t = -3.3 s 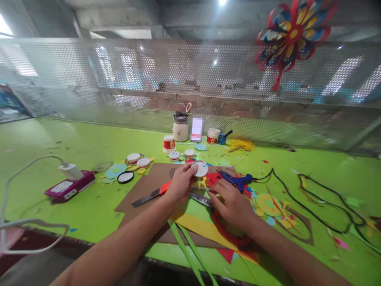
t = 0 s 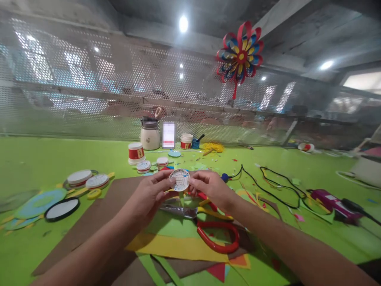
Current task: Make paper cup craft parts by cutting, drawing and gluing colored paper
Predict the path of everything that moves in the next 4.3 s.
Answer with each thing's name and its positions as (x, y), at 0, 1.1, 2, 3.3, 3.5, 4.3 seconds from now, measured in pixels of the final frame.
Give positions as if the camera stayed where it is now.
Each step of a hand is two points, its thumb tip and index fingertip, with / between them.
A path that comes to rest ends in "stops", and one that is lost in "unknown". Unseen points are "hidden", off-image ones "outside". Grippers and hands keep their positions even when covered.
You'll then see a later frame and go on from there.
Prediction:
white patterned paper cup disc: (180, 180) (176, 176) (138, 171) (132, 170) stops
long green paper strip: (160, 270) (160, 270) (160, 270) outside outside (173, 195)
left hand: (178, 179)/(181, 172) (175, 178)/(178, 167) (132, 164)/(134, 164) (126, 173)/(122, 167) (132, 174)/(128, 170) (135, 153)/(137, 153)
right hand: (187, 180)/(189, 188) (189, 178)/(187, 183) outside/(170, 281) outside outside (186, 198)/(186, 202)

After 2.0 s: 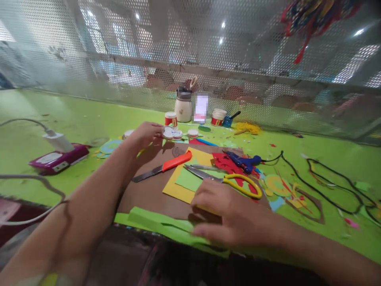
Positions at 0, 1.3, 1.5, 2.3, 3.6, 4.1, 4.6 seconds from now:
long green paper strip: (170, 227) (158, 218) (163, 210) (201, 156) (214, 182) stops
left hand: (166, 127)/(167, 128) (160, 135)/(157, 129) (165, 136)/(162, 132) (169, 116)/(170, 117) (225, 159)/(230, 161) (217, 150)/(224, 155) (221, 149)/(227, 155)
right hand: (191, 233)/(193, 214) (182, 224)/(185, 228) (187, 216)/(189, 220) (213, 162)/(212, 166) (227, 145)/(229, 152) (224, 149)/(226, 154) (223, 150)/(227, 157)

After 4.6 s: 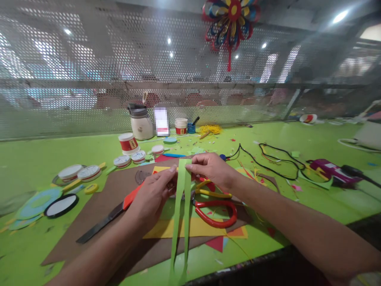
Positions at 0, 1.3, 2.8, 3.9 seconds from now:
long green paper strip: (182, 213) (180, 216) (188, 217) (172, 222)
left hand: (181, 169)/(190, 172) (181, 173)/(187, 179) (189, 180)/(189, 188) (190, 182)/(192, 191)
right hand: (184, 168)/(191, 174) (183, 169)/(190, 175) (187, 162)/(188, 167) (186, 164)/(192, 168)

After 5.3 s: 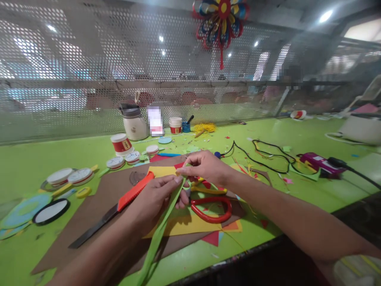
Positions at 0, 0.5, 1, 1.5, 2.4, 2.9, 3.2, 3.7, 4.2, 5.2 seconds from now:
left hand: (185, 178)/(187, 190) (188, 182)/(189, 189) (185, 180)/(187, 189) (189, 181)/(187, 196) (189, 182)/(191, 195) (188, 179)/(186, 201) (187, 182)/(186, 201) (185, 183)/(186, 197) stops
right hand: (174, 173)/(185, 177) (172, 172)/(188, 180) (191, 176)/(182, 173) (192, 180)/(185, 177) (181, 177)/(185, 180) (181, 176)/(187, 180) (181, 174)/(188, 180) (182, 156)/(190, 172) (179, 176)/(191, 181) (179, 180)/(190, 183)

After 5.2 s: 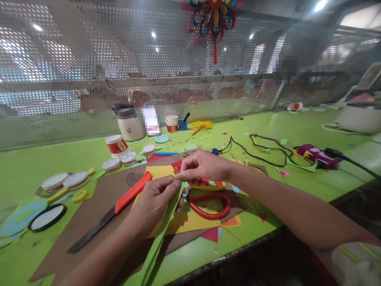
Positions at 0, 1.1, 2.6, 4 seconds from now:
long green paper strip: (162, 227) (161, 224) (174, 178) (157, 160)
left hand: (184, 181)/(184, 195) (183, 180)/(181, 190) (182, 186)/(180, 183) unknown
right hand: (175, 179)/(186, 182) (174, 175)/(184, 180) (185, 153)/(191, 156) (184, 144)/(188, 150)

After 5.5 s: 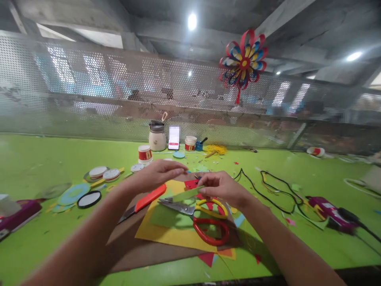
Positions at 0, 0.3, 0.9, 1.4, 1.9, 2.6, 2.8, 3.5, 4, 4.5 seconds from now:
long green paper strip: (186, 195) (188, 193) (190, 183) (191, 181) (191, 179) (188, 187) (184, 191) (184, 191) (186, 185) (182, 192)
left hand: (185, 173)/(191, 175) (191, 192)/(195, 199) (183, 189)/(180, 187) (182, 186)/(177, 195) (181, 186)/(178, 191) (188, 184)/(187, 191) (190, 183)/(190, 192) (192, 185)/(188, 192) (186, 176)/(189, 192) (191, 186)/(188, 192)
right hand: (199, 192)/(200, 190) (201, 189)/(200, 187) (203, 182)/(204, 181) (206, 179)/(206, 178) (206, 178)/(205, 178) (198, 184)/(200, 184) (199, 184)/(201, 184) (196, 182)/(198, 184) (202, 176)/(203, 178) (201, 178)/(203, 180)

